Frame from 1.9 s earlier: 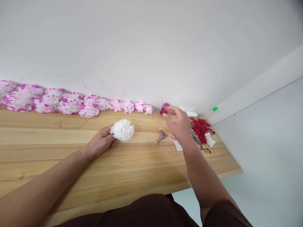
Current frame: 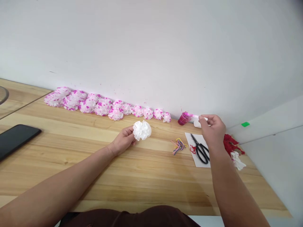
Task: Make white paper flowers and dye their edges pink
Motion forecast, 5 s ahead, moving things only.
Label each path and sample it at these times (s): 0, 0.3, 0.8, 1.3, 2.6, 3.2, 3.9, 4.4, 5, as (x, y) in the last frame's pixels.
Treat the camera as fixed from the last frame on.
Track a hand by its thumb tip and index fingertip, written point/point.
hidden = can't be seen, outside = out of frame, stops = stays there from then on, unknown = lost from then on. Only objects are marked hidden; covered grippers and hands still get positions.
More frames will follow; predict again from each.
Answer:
pink-stained white dye brush: (196, 117) (164, 132) (154, 134) (155, 137) (156, 134) (150, 134) (148, 132) (153, 135) (158, 134)
left hand: (142, 135)/(138, 137) (142, 140)/(137, 140) (142, 142)/(136, 140) (142, 137)/(134, 137) (142, 132)/(140, 132) (141, 132)/(140, 132) (142, 131)/(140, 133) (142, 132)/(139, 135) (142, 134)/(139, 138)
right hand: (198, 117)/(199, 117) (175, 134)/(175, 137) (165, 136)/(164, 138) (165, 141)/(164, 142) (162, 142)/(162, 142) (155, 142)/(156, 141) (155, 139)/(155, 142) (164, 137)/(164, 143) (167, 136)/(167, 142)

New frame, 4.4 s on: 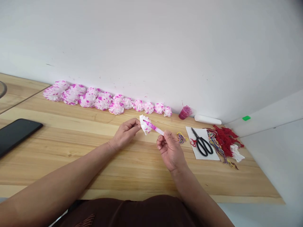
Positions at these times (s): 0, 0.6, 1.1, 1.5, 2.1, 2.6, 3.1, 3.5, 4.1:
white paper flower: (145, 125) (147, 127) (147, 128) (149, 131) (146, 128) (144, 127) (143, 130) (141, 131) (140, 131)
pink-stained white dye brush: (154, 128) (159, 127) (153, 133) (158, 127) (158, 132) (162, 131) (158, 134) (162, 130) (156, 133)
left hand: (143, 126)/(140, 129) (143, 128)/(140, 132) (142, 130)/(140, 132) (143, 133)/(141, 135) (143, 131)/(144, 133) (143, 129)/(143, 129) (142, 131)/(145, 128) (141, 131)/(147, 126) (140, 130)/(145, 128)
right hand: (165, 131)/(165, 136) (168, 130)/(168, 136) (164, 134)/(164, 136) (168, 131)/(169, 131) (166, 138)/(168, 135) (169, 136)/(170, 134) (167, 137)/(168, 134) (171, 133)/(171, 131) (165, 136)/(165, 133)

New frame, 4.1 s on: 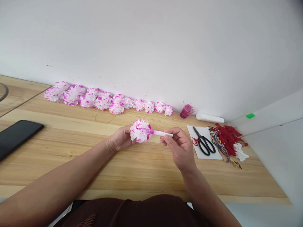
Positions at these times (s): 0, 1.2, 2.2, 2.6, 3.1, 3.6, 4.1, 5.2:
white paper flower: (141, 131) (138, 130) (146, 126) (144, 123) (146, 124) (145, 123) (136, 112) (132, 110)
pink-stained white dye brush: (156, 132) (157, 130) (194, 110) (192, 112) stops
left hand: (140, 129)/(146, 127) (138, 128)/(144, 127) (143, 128)/(142, 130) (142, 124)/(142, 126) (143, 125)/(142, 127) (143, 128)/(143, 126) (130, 113)/(131, 113) (122, 115)/(125, 116)
right hand: (166, 135)/(166, 132) (166, 133)/(166, 131) (196, 108)/(195, 108) (163, 125)/(163, 124) (141, 129)/(144, 125) (143, 128)/(144, 123) (141, 129)/(143, 122) (141, 130)/(140, 128)

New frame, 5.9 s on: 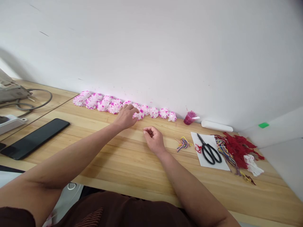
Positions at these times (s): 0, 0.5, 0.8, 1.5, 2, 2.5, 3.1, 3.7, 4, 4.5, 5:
black scissors: (209, 151) (209, 151) (209, 151) (209, 151) (209, 151) (208, 150) (216, 159) (198, 153) (209, 152) stops
white tissue sheet: (209, 151) (209, 151) (209, 151) (209, 151) (209, 151) (207, 151) outside (150, 172) (137, 162) (133, 172) (134, 176)
left hand: (136, 116)/(138, 113) (135, 114)/(137, 113) (135, 115)/(136, 113) (146, 153)/(145, 154) (186, 169)/(187, 170) (201, 162)/(199, 164) (197, 204)/(205, 211) (125, 166)/(131, 164) (116, 175)/(120, 170) (116, 190)/(122, 186) (119, 189)/(121, 183)
right hand: (144, 132)/(143, 131) (144, 132)/(143, 131) (144, 132)/(143, 132) (179, 138)/(178, 139) (198, 146)/(197, 146) (210, 157)/(209, 150) (218, 165)/(219, 158) (201, 159)/(200, 151) (209, 157)/(212, 152) (149, 210)/(149, 181) (146, 194)/(146, 178)

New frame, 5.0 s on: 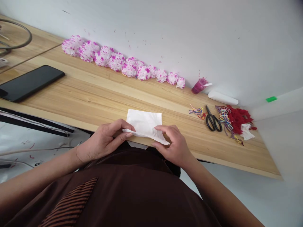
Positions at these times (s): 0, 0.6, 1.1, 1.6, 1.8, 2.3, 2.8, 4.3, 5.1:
white tissue sheet: (145, 125) (143, 120) (143, 115) (143, 111) (142, 110) (143, 109) (142, 109) (143, 107) (147, 105)
left hand: (130, 135)/(131, 132) (134, 118)/(130, 119) (134, 116)/(130, 118) (132, 113)/(128, 116) (132, 113)/(127, 116) (132, 113)/(127, 116) (132, 112)/(127, 116) (131, 106)/(128, 112) (131, 112)/(126, 115)
right hand: (154, 143)/(155, 130) (157, 124)/(160, 131) (157, 118)/(162, 125) (157, 118)/(161, 126) (157, 118)/(162, 126) (158, 118)/(162, 125) stops

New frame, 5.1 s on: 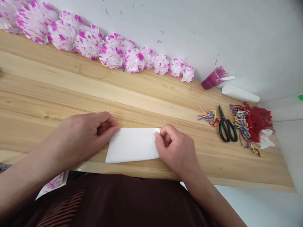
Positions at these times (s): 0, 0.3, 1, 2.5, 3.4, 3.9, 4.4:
white tissue sheet: (134, 145) (133, 145) (136, 145) (136, 179) (164, 143) (170, 138) (170, 125)
left hand: (117, 127)/(111, 132) (117, 127)/(111, 132) (123, 135)/(133, 136) (110, 201)/(140, 152) (163, 136)/(159, 123) (161, 134)/(166, 102) (156, 115)/(176, 110)
right hand: (159, 134)/(162, 140) (160, 134)/(162, 140) (162, 133)/(161, 131) (148, 185)/(152, 186) (171, 136)/(176, 131) (180, 117)/(181, 119) (198, 97)/(190, 103)

